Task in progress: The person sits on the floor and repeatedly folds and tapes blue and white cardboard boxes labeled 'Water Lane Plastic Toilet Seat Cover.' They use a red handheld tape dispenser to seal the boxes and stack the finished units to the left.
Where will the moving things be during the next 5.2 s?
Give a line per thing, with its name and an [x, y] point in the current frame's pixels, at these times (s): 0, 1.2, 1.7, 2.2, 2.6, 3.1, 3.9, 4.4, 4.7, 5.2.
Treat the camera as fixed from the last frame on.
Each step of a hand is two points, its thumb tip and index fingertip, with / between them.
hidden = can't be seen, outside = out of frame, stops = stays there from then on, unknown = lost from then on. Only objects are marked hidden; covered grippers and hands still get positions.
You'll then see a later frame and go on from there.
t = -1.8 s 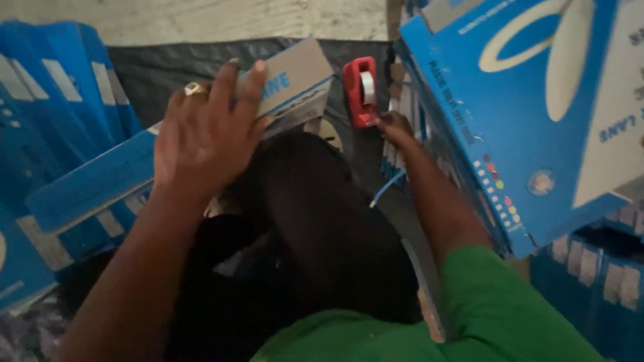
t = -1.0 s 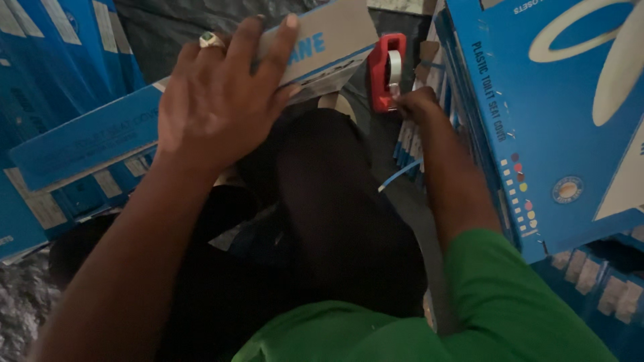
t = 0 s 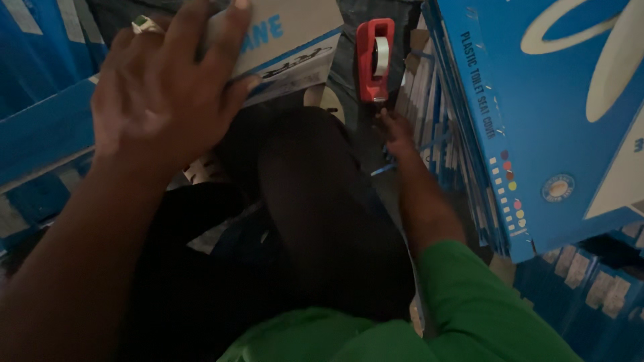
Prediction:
blue and white toilet seat cover box: [161, 96] [158, 105] [161, 106] [164, 100] [171, 95] [154, 113] [171, 110] [177, 138] [172, 138] [191, 97]
left hand: [251, 81]/[233, 4] [261, 86]/[283, 14] [271, 84]/[288, 7] [299, 97]/[290, 10] [293, 89]/[292, 4] [270, 83]/[280, 12] [273, 88]/[280, 25] [100, 156]/[92, 86] [109, 145]/[104, 80] [103, 140]/[87, 72]
right hand: [381, 111]/[380, 111] [381, 62]/[377, 70] [377, 50]/[373, 64] [361, 52]/[358, 70] [358, 48]/[372, 68] [376, 61]/[392, 17] [336, 79]/outside [306, 60]/outside [191, 104]/[108, 27] [180, 80]/[107, 31]

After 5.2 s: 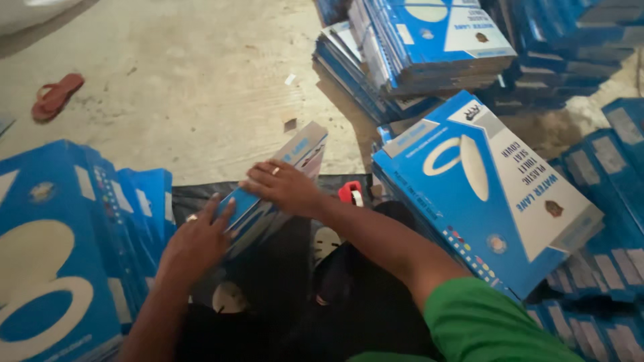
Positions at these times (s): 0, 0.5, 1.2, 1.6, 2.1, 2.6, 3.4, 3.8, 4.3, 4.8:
blue and white toilet seat cover box: [270, 201] [269, 195] [272, 183] [272, 180] [268, 182] [263, 184] [266, 183] [271, 188] [262, 193] [261, 191]
right hand: [262, 198]/[243, 182] [261, 198]/[242, 186] [356, 220]/[359, 219] [350, 213]/[355, 216] [348, 214]/[356, 217] [352, 228]/[352, 225] [354, 227]/[351, 230] [372, 180]/[365, 188] [286, 184]/[285, 185] [278, 183]/[278, 186]

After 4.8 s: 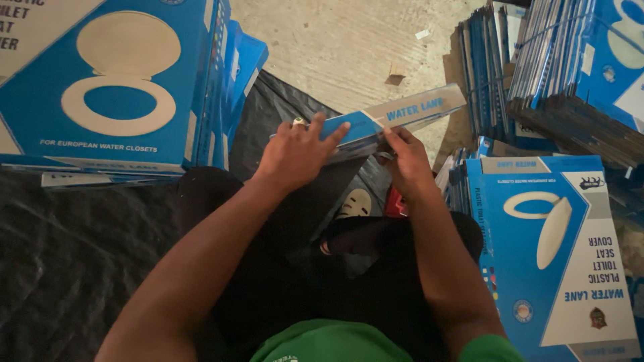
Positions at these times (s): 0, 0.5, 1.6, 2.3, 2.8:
blue and white toilet seat cover box: [370, 126] [370, 126] [364, 134] [352, 135] [356, 132]
left hand: [330, 149]/[346, 124] [329, 148]/[347, 124] [330, 151]/[346, 127] [304, 157]/[307, 125] [301, 158]/[302, 134]
right hand: [389, 129]/[383, 132] [381, 127]/[377, 136] [380, 107]/[394, 99] [371, 130]/[361, 104] [329, 143]/[313, 122]

